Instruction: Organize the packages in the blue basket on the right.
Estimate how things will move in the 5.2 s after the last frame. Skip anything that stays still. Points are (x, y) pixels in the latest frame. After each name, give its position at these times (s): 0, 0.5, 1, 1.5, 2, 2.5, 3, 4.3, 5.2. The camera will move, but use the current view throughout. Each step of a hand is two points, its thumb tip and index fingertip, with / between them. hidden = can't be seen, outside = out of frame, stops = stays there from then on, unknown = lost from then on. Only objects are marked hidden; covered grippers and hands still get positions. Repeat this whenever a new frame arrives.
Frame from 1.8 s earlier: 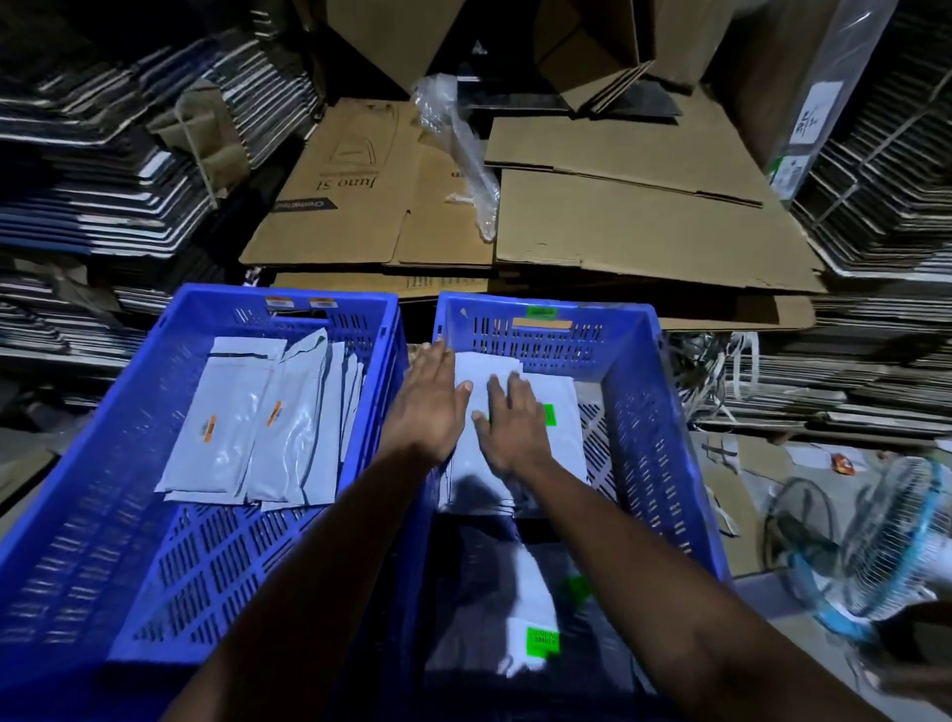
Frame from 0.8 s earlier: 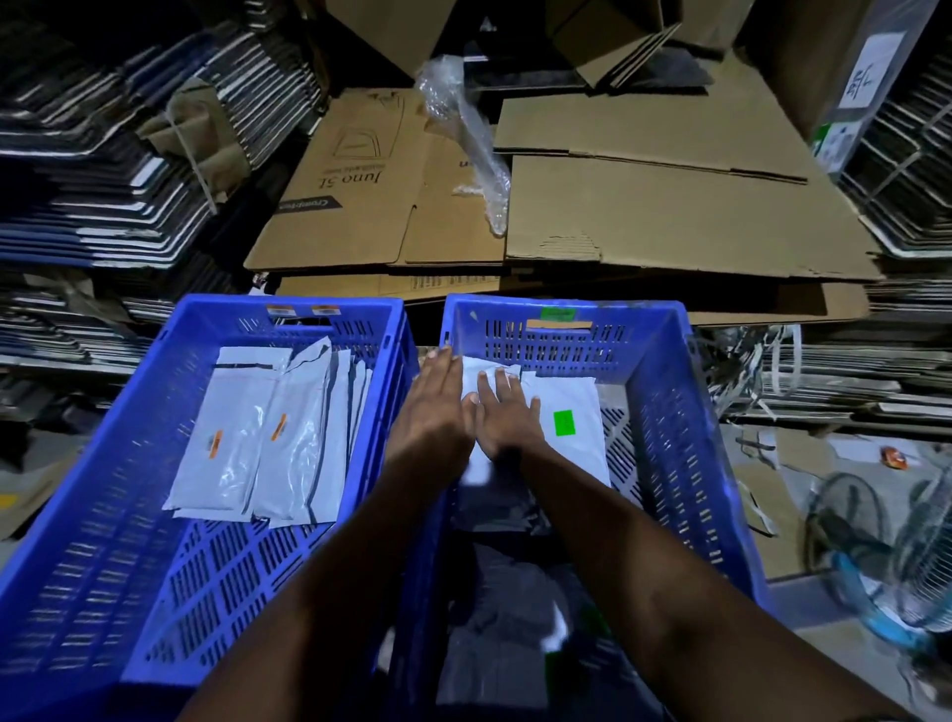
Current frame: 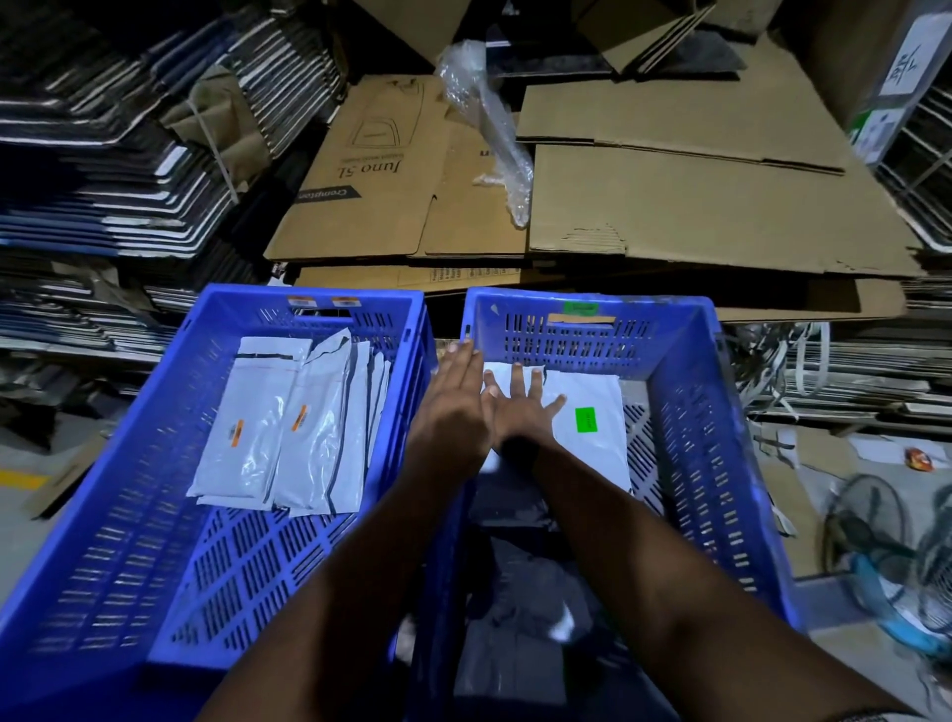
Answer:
white mailer package with green sticker: (577, 598) (577, 598) (577, 598) (577, 598) (572, 617) (613, 470) (594, 451) (589, 444) (595, 440)
left hand: (490, 388)/(473, 354) (487, 384)/(473, 344) (489, 384)/(472, 345) (503, 393)/(481, 348) (512, 411)/(505, 368) (507, 422)/(511, 378) (525, 429)/(516, 416) (543, 415)/(536, 396) (518, 432)/(512, 372)
right hand: (483, 400)/(492, 370) (497, 435)/(502, 392) (493, 421)/(501, 385) (550, 460)/(548, 448) (606, 634)/(589, 587) (626, 456)/(630, 426) (560, 442)/(573, 399) (559, 414)/(567, 373) (597, 670)/(584, 612)

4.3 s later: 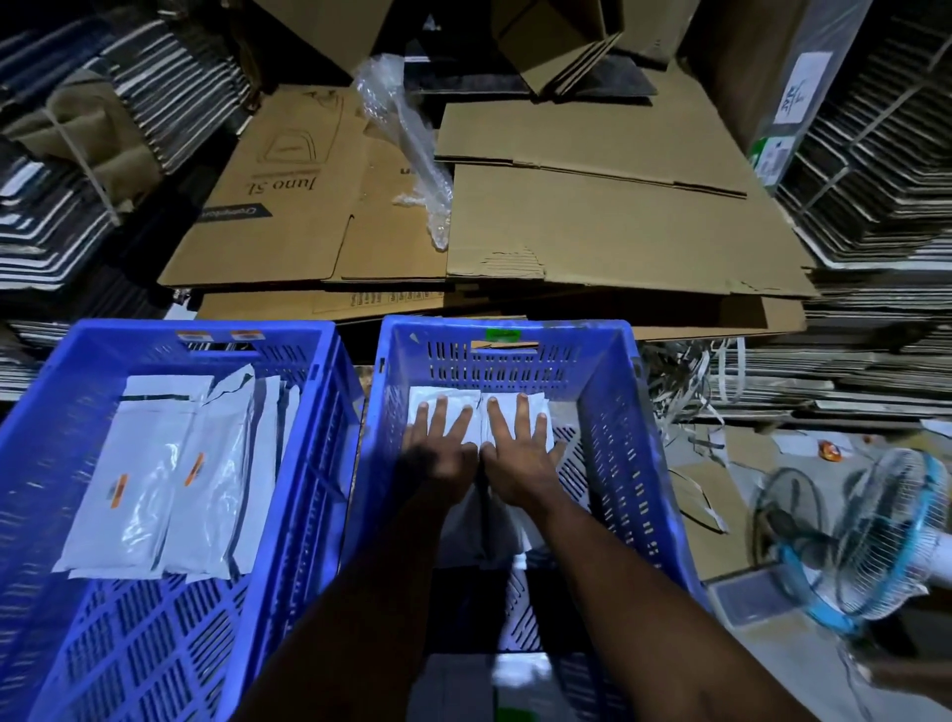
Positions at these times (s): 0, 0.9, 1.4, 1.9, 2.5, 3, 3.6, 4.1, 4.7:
white mailer package with green sticker: (498, 692) (496, 696) (478, 612) (451, 478) (440, 459) (433, 473) (440, 468) stops
white mailer package with green sticker: hidden hidden outside outside outside outside (494, 716) (485, 679) (513, 462)
left hand: (470, 446)/(465, 424) (435, 474)/(426, 410) (403, 461)/(403, 404) (373, 446)/(358, 395) (370, 446)/(360, 391) (443, 479)/(449, 418) (473, 446)/(458, 412) (463, 424)/(451, 386) (452, 436)/(439, 403)
right hand: (487, 443)/(495, 399) outside/(515, 656) (529, 572)/(505, 568) (472, 458)/(485, 434) (426, 465)/(437, 422) (462, 502)/(466, 484) outside/(537, 671) (524, 686)/(528, 669) (524, 446)/(556, 451)

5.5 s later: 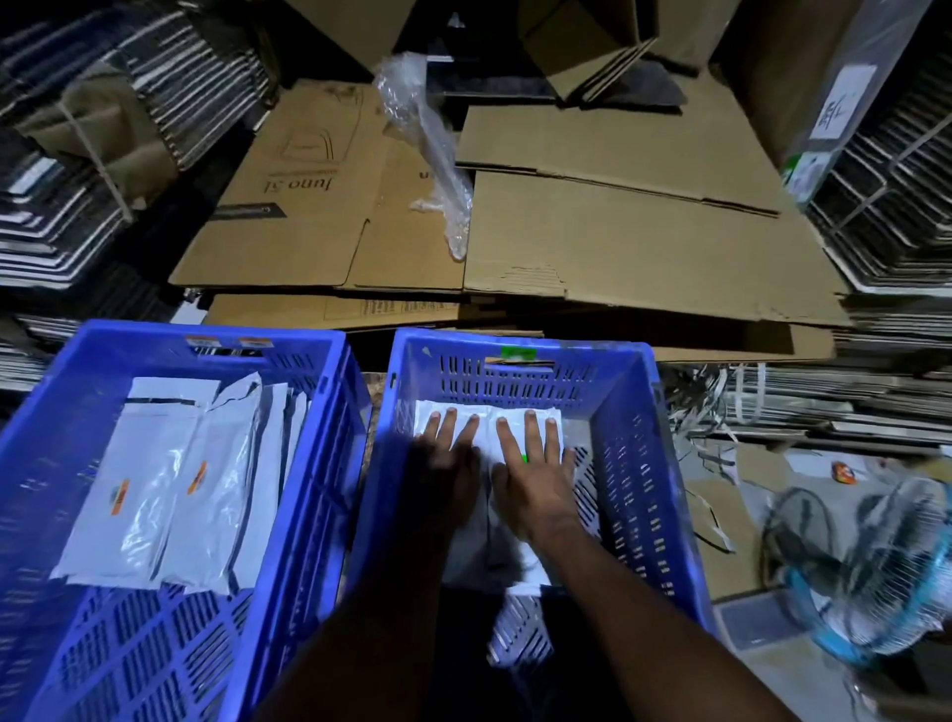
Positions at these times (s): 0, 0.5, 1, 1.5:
left hand: (472, 450)/(474, 426) (471, 452)/(465, 416) (472, 489)/(469, 455) (472, 479)/(452, 433)
right hand: (501, 468)/(505, 419) (507, 477)/(513, 426) (504, 505)/(510, 452) (513, 496)/(526, 440)

